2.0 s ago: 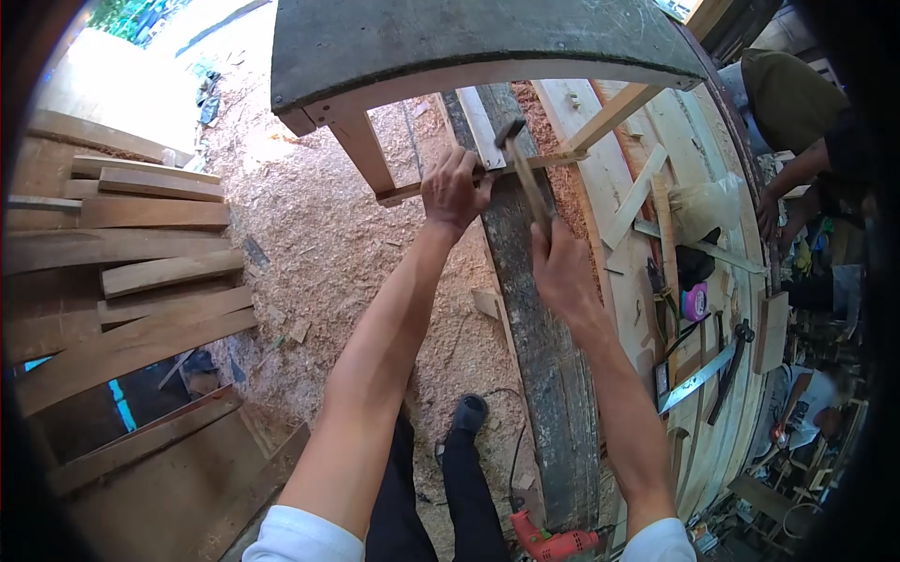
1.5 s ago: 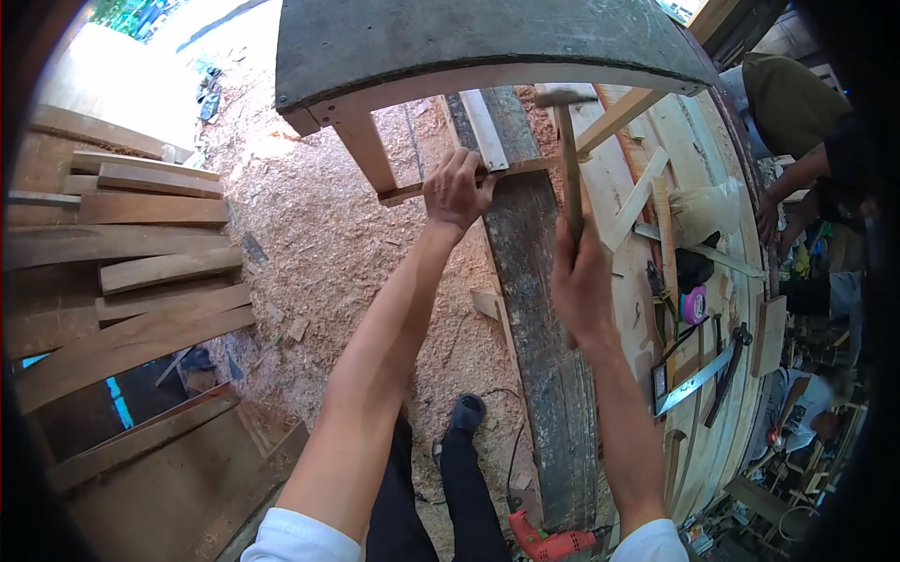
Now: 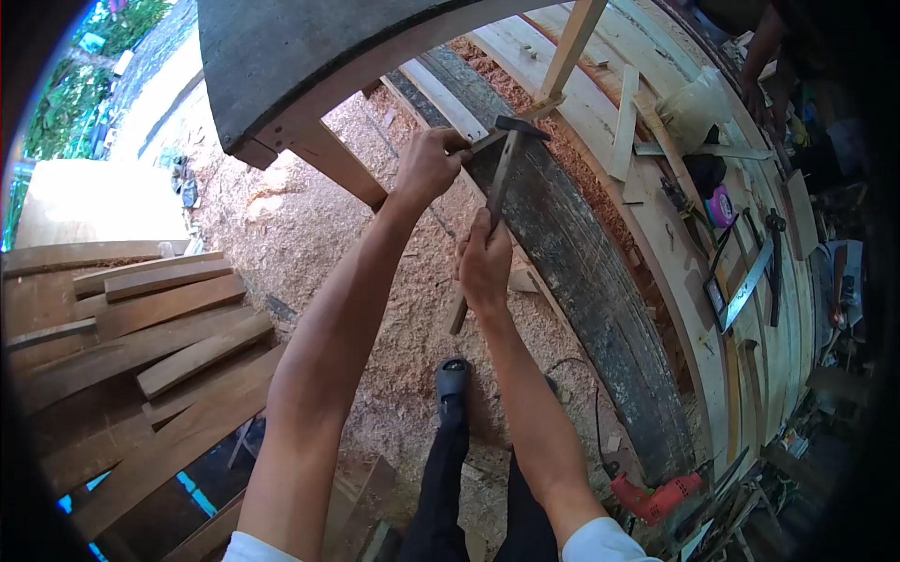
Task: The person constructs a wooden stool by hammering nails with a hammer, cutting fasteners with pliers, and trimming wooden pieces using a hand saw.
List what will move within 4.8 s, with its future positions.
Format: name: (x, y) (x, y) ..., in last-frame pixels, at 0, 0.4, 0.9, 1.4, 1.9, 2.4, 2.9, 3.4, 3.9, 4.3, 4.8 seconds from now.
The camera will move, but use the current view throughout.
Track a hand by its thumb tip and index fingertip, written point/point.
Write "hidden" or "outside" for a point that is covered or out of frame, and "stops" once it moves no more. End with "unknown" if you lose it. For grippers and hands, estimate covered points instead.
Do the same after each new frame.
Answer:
wooden-handled hammer: (495, 197) (538, 173) (550, 148) (545, 154) (540, 147) (532, 145) (529, 128) (529, 151) (547, 149) (539, 154) (538, 148)
left hand: (468, 155)/(470, 147) (475, 148)/(462, 147) (468, 147)/(459, 149) (467, 150)/(458, 151) (465, 148)/(458, 149) (470, 149)/(456, 148) stops
right hand: (481, 212)/(464, 229) (557, 206)/(568, 198) (572, 161)/(585, 155) (569, 167)/(579, 164) (563, 161)/(570, 158) (548, 173)/(564, 181) (547, 165)/(565, 173) (548, 175)/(562, 175) (565, 170)/(577, 173) (563, 164)/(569, 154) (561, 156)/(567, 147)

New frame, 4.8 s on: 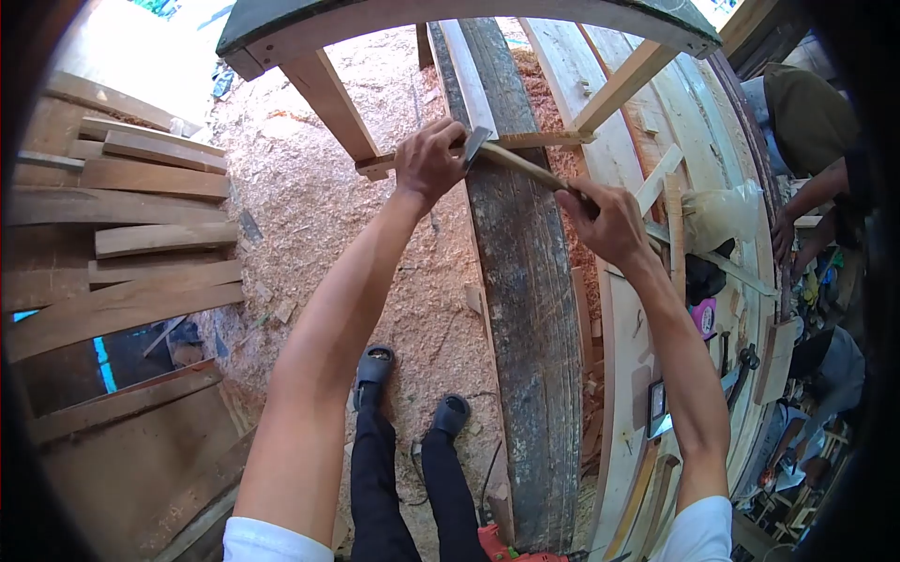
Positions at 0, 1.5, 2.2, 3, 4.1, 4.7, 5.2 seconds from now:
wooden-handled hammer: (541, 176) (517, 209) (536, 179) (540, 171) (606, 425) (592, 473) (597, 464)
left hand: (474, 141)/(461, 137) (475, 149)/(464, 145) (479, 147)/(465, 139) (478, 145)/(465, 138) (429, 405)/(422, 378) (255, 420)/(267, 408) (528, 480)/(511, 454)
right hand: (561, 194)/(571, 188) (500, 217)/(505, 229) (522, 209)/(533, 223) (517, 204)/(527, 217) (589, 464)/(600, 447) (570, 498)/(593, 471) (571, 499)/(571, 483)

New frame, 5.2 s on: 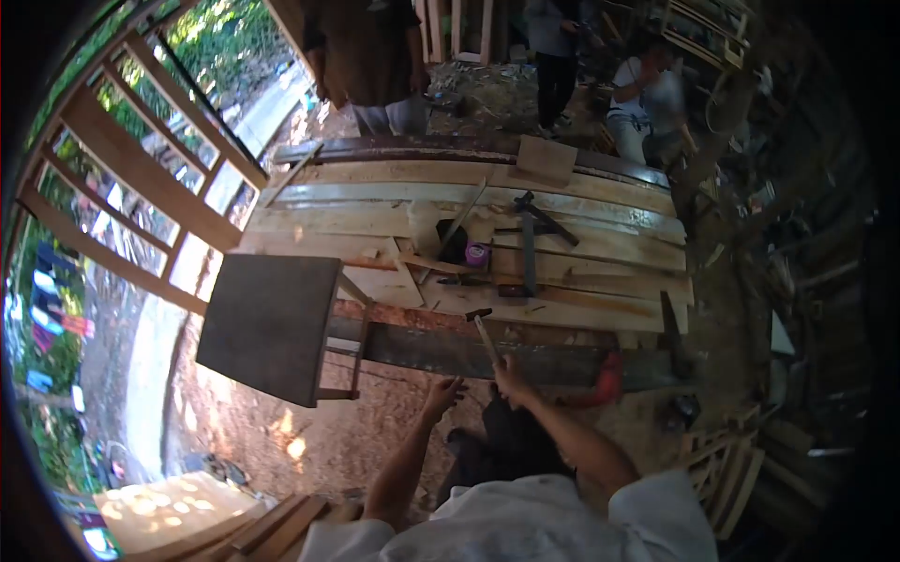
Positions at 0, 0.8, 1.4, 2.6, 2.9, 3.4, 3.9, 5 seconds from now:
wooden-handled hammer: (489, 346) (478, 321) stops
yellow-handled pliers: (458, 281) (465, 282) (446, 323) (370, 342) (371, 342) (373, 347) stops
left hand: (462, 378)/(463, 380) (447, 279)/(447, 267) (403, 323)/(397, 321) (359, 352)/(342, 342) (358, 352)/(341, 342) (361, 351)/(345, 343) (360, 351)/(352, 351) (362, 355)/(350, 349)
right hand: (493, 361)/(497, 358) (480, 279)/(477, 267) (443, 327)/(441, 318) (374, 344)/(374, 337) (379, 355)/(376, 341) stops

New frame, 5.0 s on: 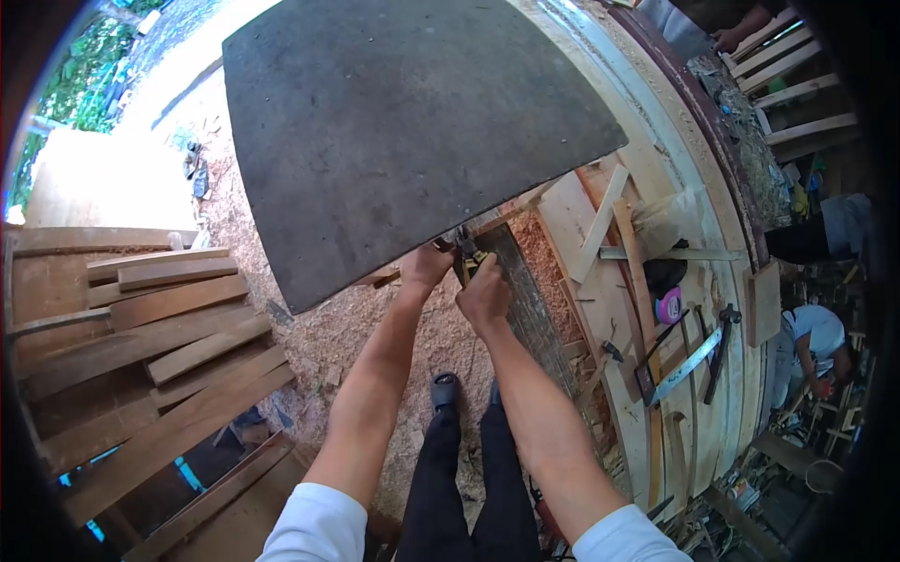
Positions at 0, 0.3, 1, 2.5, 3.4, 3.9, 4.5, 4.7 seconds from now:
yellow-handled pliers: (471, 257) (468, 257) (473, 268) (477, 264) (475, 268) (459, 232) (454, 219) (454, 219)
left hand: (450, 249)/(444, 224) (448, 250)/(445, 215) (465, 249)/(451, 219) (447, 223)/(431, 215) (454, 252)/(451, 234) (438, 216)/(437, 193) (432, 217)/(434, 199) (433, 214)/(430, 202)
right hand: (466, 287)/(488, 261) (468, 286)/(490, 263) (474, 272)/(453, 280) (465, 287)/(474, 284) (473, 296)/(494, 270) (461, 265)/(480, 241) (456, 260)/(475, 235) (457, 260)/(475, 235)

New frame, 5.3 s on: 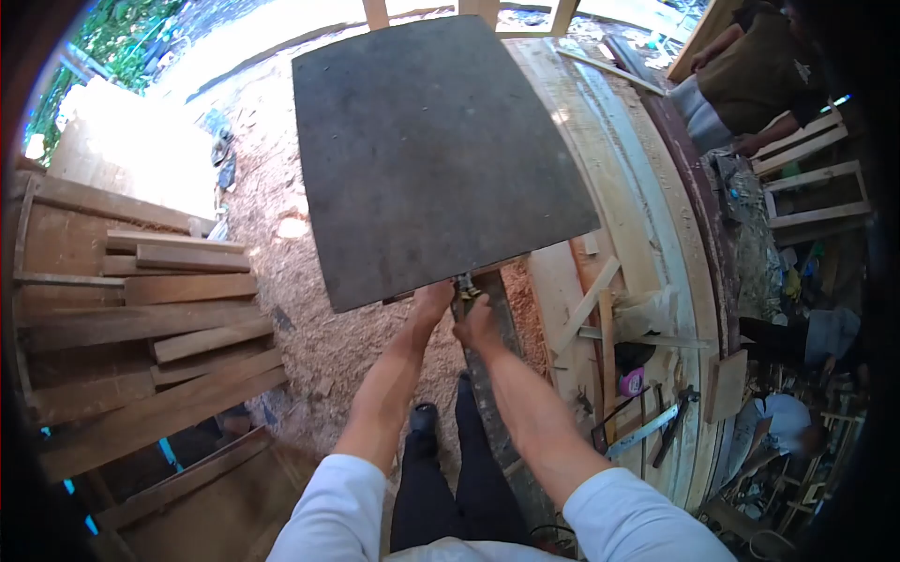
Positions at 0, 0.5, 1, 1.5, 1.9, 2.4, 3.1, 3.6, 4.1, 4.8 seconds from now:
left hand: (453, 286)/(446, 280) (455, 279)/(451, 265) (460, 271)/(456, 256) (453, 283)/(452, 265) (442, 284)/(443, 264) (456, 273)/(463, 257) (449, 284)/(455, 256) (451, 281)/(455, 261) (452, 277)/(445, 260) (451, 284)/(455, 257)
right hand: (461, 322)/(479, 304) (463, 325)/(480, 305) (463, 321)/(481, 307) (459, 321)/(478, 308) (456, 324)/(479, 304) (461, 309)/(485, 295) (459, 322)/(479, 310) (461, 324)/(479, 309) (458, 322)/(479, 309) (470, 334)/(505, 306)

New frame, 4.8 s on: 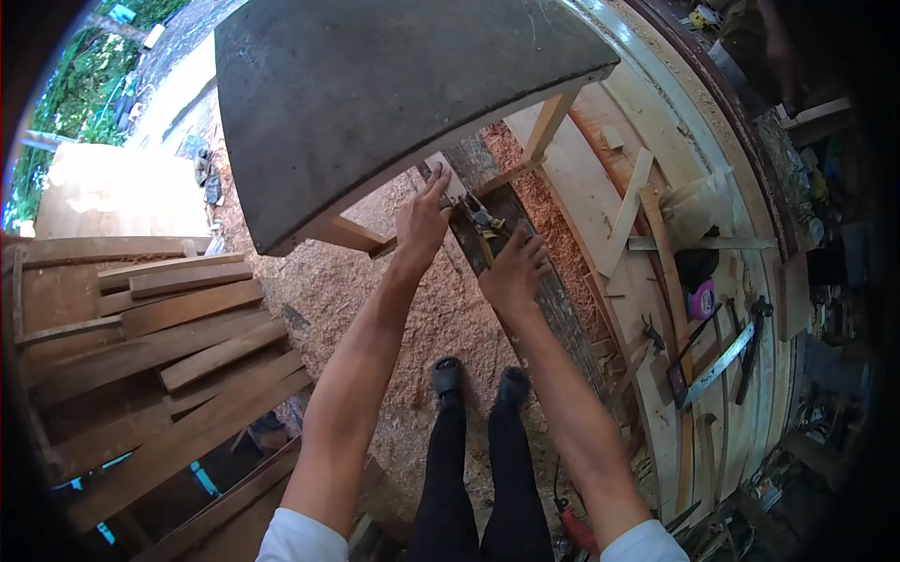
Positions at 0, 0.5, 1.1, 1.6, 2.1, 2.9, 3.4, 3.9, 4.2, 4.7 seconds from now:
yellow-handled pliers: (485, 225) (522, 269) hidden hidden hidden hidden hidden hidden hidden hidden
left hand: (450, 210)/(446, 174) (457, 242)/(454, 207) (364, 434)/(359, 414) (257, 412)/(259, 405) (287, 524)/(295, 519) (482, 529)/(488, 523) (551, 540)/(551, 533) outside/(563, 557) outside outside
right hand: (489, 272)/(526, 223) (527, 303)/(551, 274) (509, 436)/(537, 388) (316, 380)/(323, 351) (222, 368)/(227, 361) (299, 477)/(304, 471) outside outside outside outside

